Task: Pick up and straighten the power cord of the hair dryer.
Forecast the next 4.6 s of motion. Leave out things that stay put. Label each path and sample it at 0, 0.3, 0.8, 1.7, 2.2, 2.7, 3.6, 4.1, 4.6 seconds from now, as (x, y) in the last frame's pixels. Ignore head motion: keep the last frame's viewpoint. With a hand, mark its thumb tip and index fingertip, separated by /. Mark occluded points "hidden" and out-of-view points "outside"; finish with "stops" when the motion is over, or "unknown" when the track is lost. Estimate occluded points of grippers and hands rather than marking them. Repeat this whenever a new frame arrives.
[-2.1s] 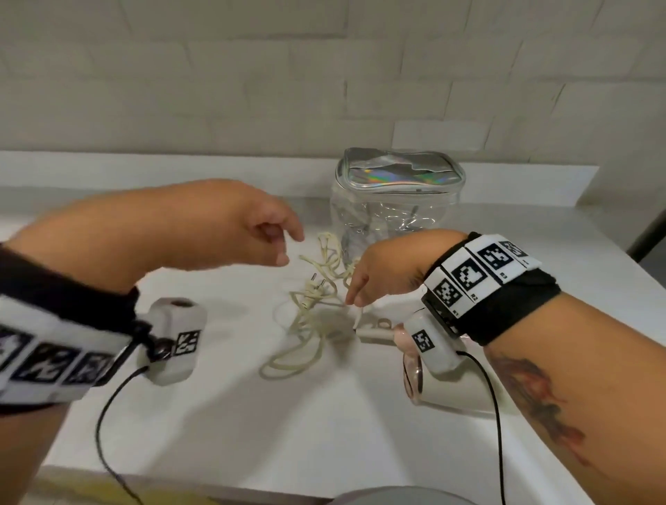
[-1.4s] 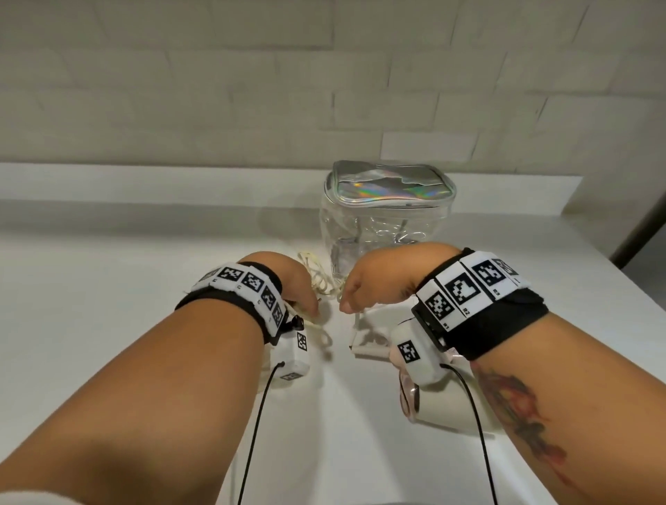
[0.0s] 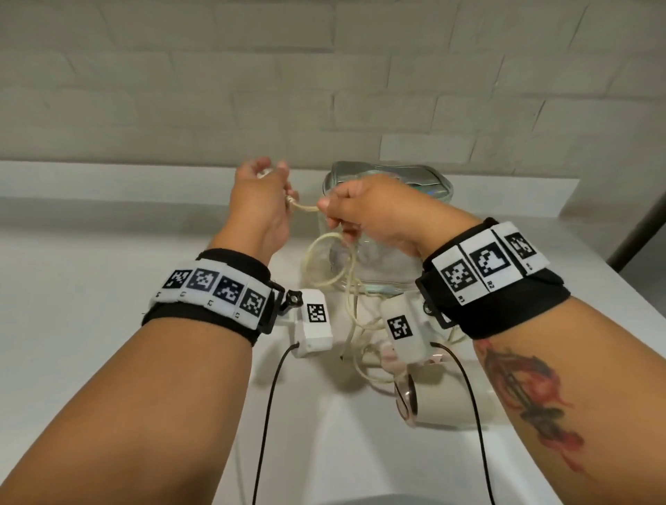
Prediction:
cream power cord with plug: (341, 260) (350, 229) (349, 263) (364, 278) (345, 206) (390, 257) (373, 282) (345, 205) (422, 255)
left hand: (284, 168)/(274, 161) (255, 224)/(254, 218) (344, 138)/(347, 177) (356, 174)/(346, 205) (280, 201)/(278, 227) (338, 185)/(346, 209) (373, 195)/(376, 202) (295, 195)/(305, 206) (369, 191)/(378, 209)
right hand: (318, 203)/(329, 226) (346, 163)/(357, 183) (332, 171)/(333, 191) (338, 184)/(349, 208) (377, 184)/(398, 211) (335, 191)/(354, 215) (358, 195)/(356, 211) (370, 203)/(384, 230) (366, 205)/(374, 224)

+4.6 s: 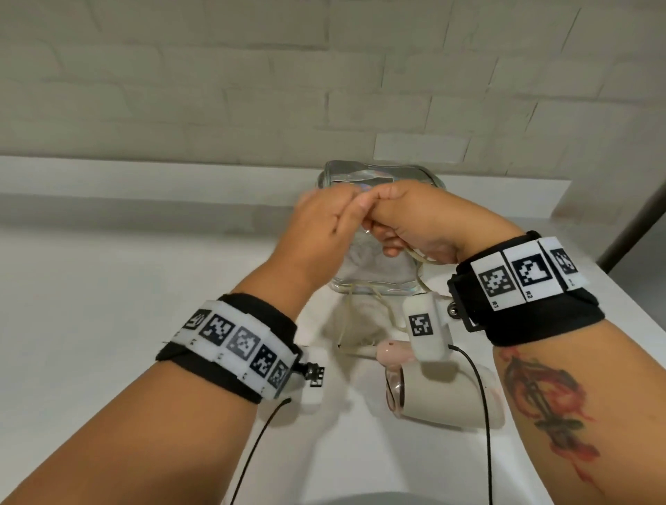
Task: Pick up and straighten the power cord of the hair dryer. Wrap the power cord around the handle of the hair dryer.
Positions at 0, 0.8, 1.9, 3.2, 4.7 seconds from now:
pink and white hair dryer: (427, 381) (427, 381) (427, 381) (442, 386) (343, 304)
cream power cord with plug: (414, 256) (344, 206) (334, 141) (319, 154) (333, 176)
left hand: (361, 192)/(370, 209) (315, 183)/(316, 187) (366, 186)/(362, 138) (368, 312)/(377, 312) (363, 213)/(345, 147)
right hand: (358, 205)/(366, 225) (361, 200)/(377, 224) (365, 210)/(368, 229) (384, 125)/(383, 155) (373, 255)/(373, 269)

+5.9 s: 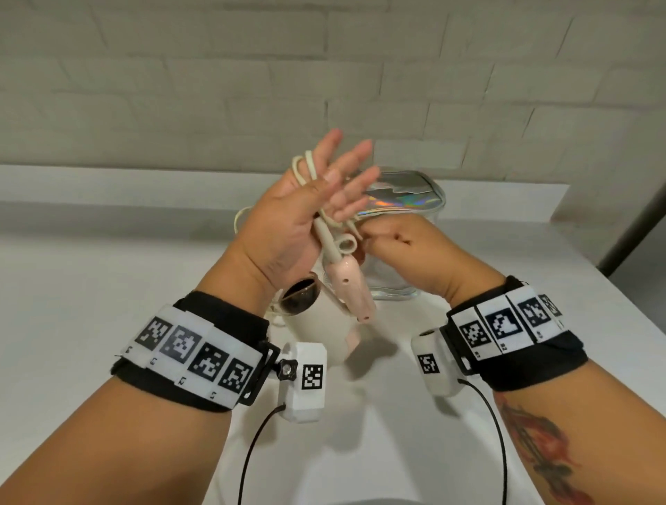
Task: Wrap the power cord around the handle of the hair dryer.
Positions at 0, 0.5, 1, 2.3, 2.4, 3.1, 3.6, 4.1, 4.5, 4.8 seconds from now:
pink and white hair dryer: (335, 307) (315, 300) (312, 319) (317, 310) (321, 311) (332, 325) (329, 323) (335, 338) (339, 321) (339, 323)
cream power cord with plug: (310, 177) (308, 189) (356, 221) (314, 192) (327, 194) (335, 212) (310, 194) (366, 213) (307, 196) (328, 199)
left hand: (337, 174)/(342, 136) (354, 202)/(323, 175) (359, 231)/(372, 265) (334, 212)/(317, 163) (345, 203)/(341, 174) (362, 223)/(391, 194) (346, 183)/(326, 162) (386, 232)/(408, 257) (326, 177)/(326, 169) (351, 181)/(378, 202)
right hand: (361, 246)/(355, 261) (362, 224)/(343, 221) (425, 136)/(416, 197) (382, 212)/(385, 226) (402, 187)/(401, 197) (353, 232)/(344, 244) (376, 240)/(375, 252) (370, 180)/(380, 198) (356, 269)/(376, 286) (375, 216)/(373, 229)

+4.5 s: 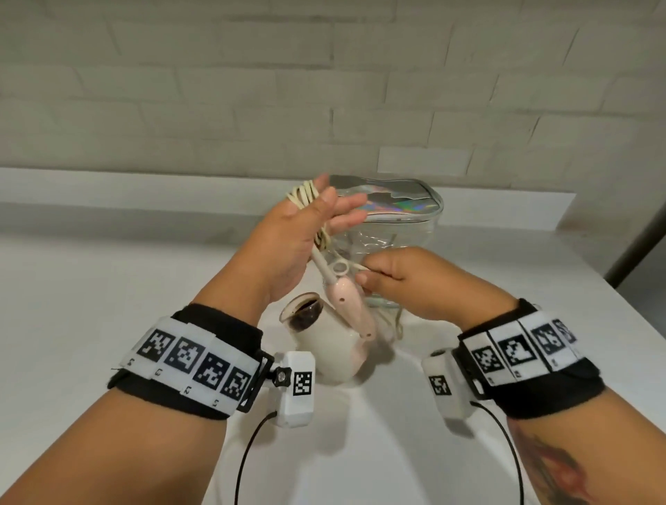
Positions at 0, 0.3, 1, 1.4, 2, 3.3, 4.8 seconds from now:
pink and white hair dryer: (338, 328) (338, 329) (334, 341) (329, 328) (328, 349) (324, 344) (319, 327)
cream power cord with plug: (310, 203) (330, 207) (328, 214) (317, 196) (353, 226) (343, 234) (358, 234)
left hand: (329, 185)/(330, 177) (353, 189)/(380, 211) (350, 202)/(378, 195) (360, 190)/(368, 178) (374, 248)/(403, 261) (359, 276)/(376, 273) (345, 196)/(348, 204)
right hand: (357, 276)/(377, 293) (376, 224)/(375, 237) (349, 243)/(350, 270) (359, 270)/(355, 281) (371, 206)/(373, 218) (350, 214)/(325, 213) (384, 247)/(379, 243)

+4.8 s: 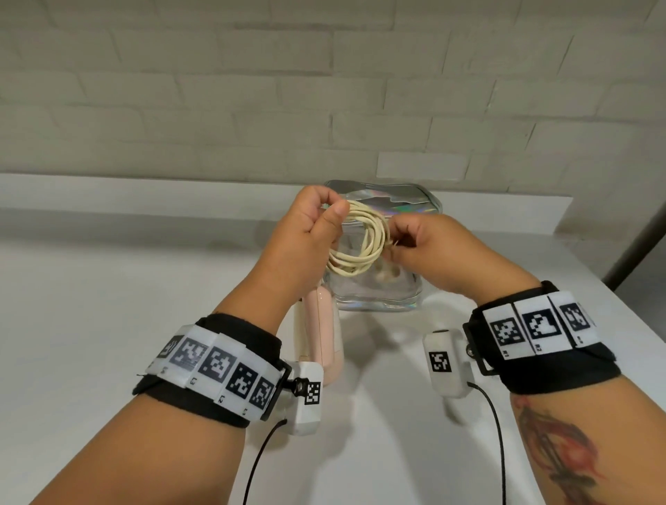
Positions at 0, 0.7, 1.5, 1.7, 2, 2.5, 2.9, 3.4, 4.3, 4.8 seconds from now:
pink and white hair dryer: (319, 331) (325, 330) (319, 324) (322, 323) (323, 322) (323, 322) (321, 319) (323, 320) (334, 328) (327, 322)
cream power cord with plug: (358, 238) (360, 229) (351, 233) (355, 231) (351, 219) (355, 225) (355, 229) (334, 221) (372, 242) (355, 231)
left hand: (345, 201)/(348, 209) (351, 216)/(361, 200) (351, 242)/(360, 195) (356, 235)/(364, 195) (345, 222)/(357, 187) (353, 227)/(361, 190) (340, 235)/(365, 200) (328, 231)/(344, 199) (363, 217)/(374, 222) (349, 205)/(350, 210)
right hand: (384, 251)/(379, 247) (375, 215)/(365, 209) (357, 232)/(347, 225) (361, 228)/(355, 218) (377, 213)/(372, 189) (360, 212)/(361, 220) (380, 206)/(359, 188) (336, 236)/(340, 203) (380, 196)/(367, 213) (363, 225)/(351, 224)

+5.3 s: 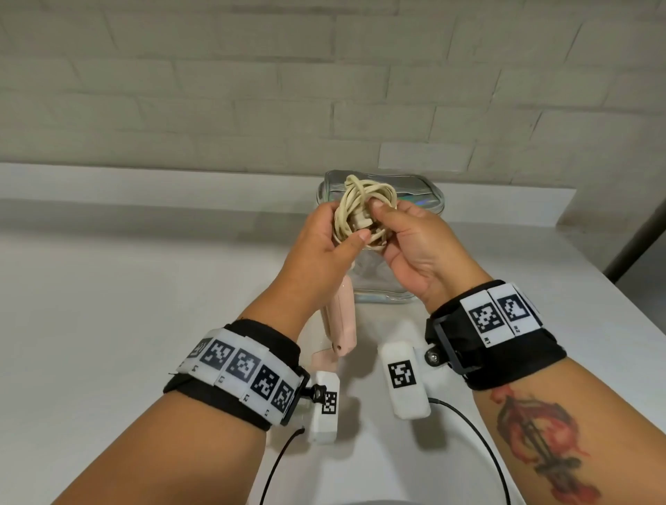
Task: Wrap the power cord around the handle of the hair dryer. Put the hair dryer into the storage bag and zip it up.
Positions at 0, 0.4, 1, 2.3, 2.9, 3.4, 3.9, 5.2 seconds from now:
pink and white hair dryer: (337, 321) (327, 323) (323, 277) hidden (361, 277) stops
cream power cord with plug: (364, 213) (348, 199) (253, 140) (405, 225) (410, 253) (416, 278) stops
clear storage bag with holographic lid: (380, 245) (380, 245) (382, 248) (379, 259) (372, 258) (374, 271) (378, 278) (365, 269)
left hand: (369, 228)/(358, 206) (346, 201)/(353, 206) (252, 145)/(275, 158) (396, 224)/(391, 212) (306, 177)/(310, 171) (340, 194)/(343, 169) (402, 206)/(388, 209) (400, 219)/(420, 221)
right hand: (370, 204)/(362, 200) (358, 195)/(345, 200) (388, 177)/(387, 174) (389, 144)/(375, 130) (351, 252)/(350, 242) (429, 203)/(419, 195) (413, 210)/(400, 212) (416, 216)/(411, 216)

